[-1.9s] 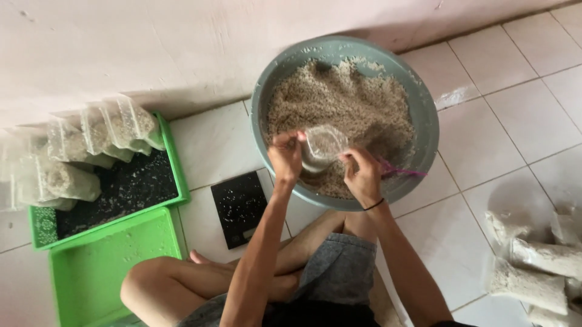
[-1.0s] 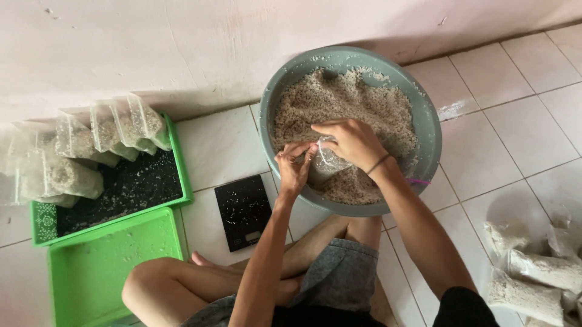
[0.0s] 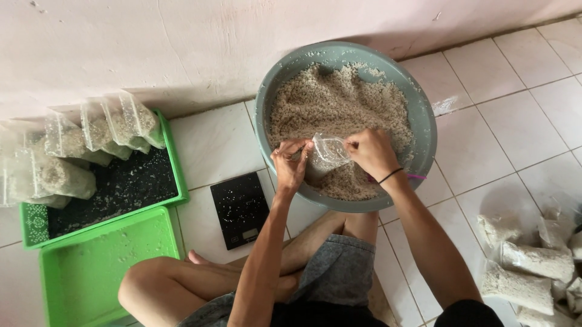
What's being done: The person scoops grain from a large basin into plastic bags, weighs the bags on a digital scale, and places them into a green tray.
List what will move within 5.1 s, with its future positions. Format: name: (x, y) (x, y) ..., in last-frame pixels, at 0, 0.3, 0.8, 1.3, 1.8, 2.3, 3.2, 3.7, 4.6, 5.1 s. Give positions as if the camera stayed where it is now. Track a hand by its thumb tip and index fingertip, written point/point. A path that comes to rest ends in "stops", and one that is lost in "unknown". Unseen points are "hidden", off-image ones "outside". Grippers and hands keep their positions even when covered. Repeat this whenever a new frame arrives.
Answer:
right hand: (346, 149)/(342, 145) (355, 146)/(351, 139) (373, 152)/(367, 135) (375, 141)/(380, 153) (377, 146)/(385, 161) (367, 133)/(364, 124) (325, 162)/(317, 138) (337, 166)/(322, 139) (351, 163)/(335, 149) (393, 133)/(394, 126)

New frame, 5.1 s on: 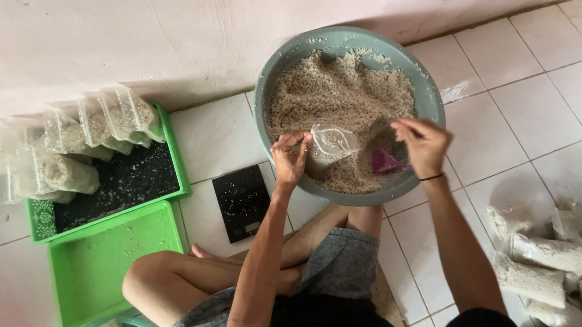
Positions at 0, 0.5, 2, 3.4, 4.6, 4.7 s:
right hand: (397, 124)/(398, 116) (387, 141)/(382, 142) (332, 128)/(327, 124) (319, 134)/(316, 133) (386, 138)/(390, 140) (390, 157)/(377, 142)

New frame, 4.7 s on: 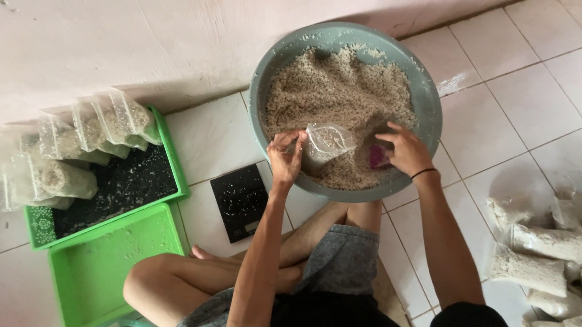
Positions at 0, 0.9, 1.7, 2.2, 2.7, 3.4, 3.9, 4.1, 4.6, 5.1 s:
clear plastic bag of grain: (327, 143) (322, 147) (324, 146) (324, 145) (325, 146) (328, 144) (329, 145) (326, 145) (318, 142) (313, 129)
left hand: (305, 134)/(305, 131) (306, 134)/(306, 133) (307, 135)/(306, 133) (305, 134)/(305, 133) (307, 136)/(307, 134) (307, 135)/(306, 132) (307, 134)/(307, 132) (307, 134)/(305, 132) (298, 134)/(297, 133) (288, 125)/(288, 126)
right hand: (389, 152)/(375, 138) (332, 156)/(322, 133) (350, 151)/(331, 133) (349, 150)/(334, 135) (353, 155)/(340, 141) (391, 151)/(371, 138) (359, 155)/(359, 140) (337, 156)/(343, 149) (341, 140)/(343, 139) (339, 131)/(340, 129)

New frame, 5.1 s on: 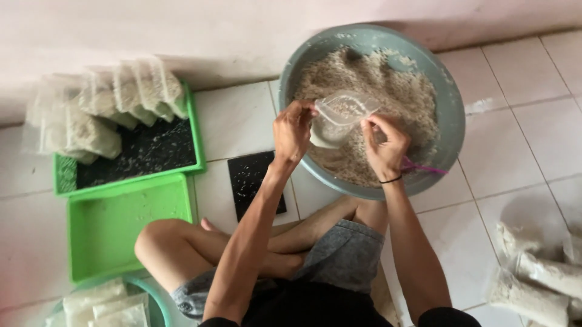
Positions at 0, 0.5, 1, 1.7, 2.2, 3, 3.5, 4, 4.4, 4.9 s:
clear plastic bag of grain: (338, 118) (253, 156) (252, 179) (262, 177) (264, 175) (264, 175) (264, 174) (256, 176) (271, 164) (346, 137)
left hand: (316, 109)/(316, 110) (225, 157)/(226, 161) (233, 181)/(233, 182) (238, 186)/(239, 180) (226, 194)/(232, 187) (228, 196)/(222, 181) (244, 189)/(235, 173) (241, 180)/(237, 178) (246, 150)/(248, 153) (326, 125)/(329, 126)
right hand: (364, 121)/(366, 120) (275, 152)/(275, 150) (269, 175)/(267, 173) (282, 179)/(280, 173) (292, 177)/(289, 170) (286, 182)/(282, 178) (281, 180)/(281, 172) (274, 176)/(275, 176) (292, 161)/(294, 161) (367, 144)/(369, 144)

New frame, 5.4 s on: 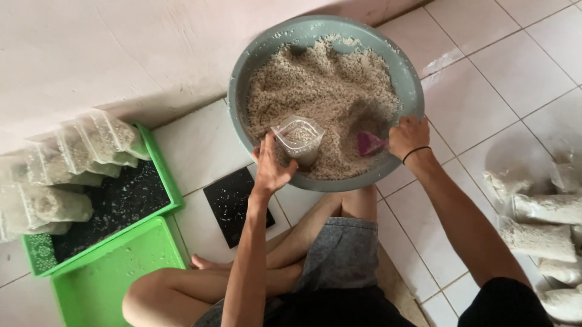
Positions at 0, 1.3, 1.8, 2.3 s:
purple plastic scoop: (379, 144) (384, 126) (367, 104) (320, 121)
left hand: (294, 163)/(281, 133) (300, 163)/(281, 134) (307, 161)/(280, 126) (307, 159)/(282, 133)
right hand: (388, 141)/(396, 138) (398, 132)/(407, 139) (388, 107)/(392, 103) (334, 122)/(338, 118)

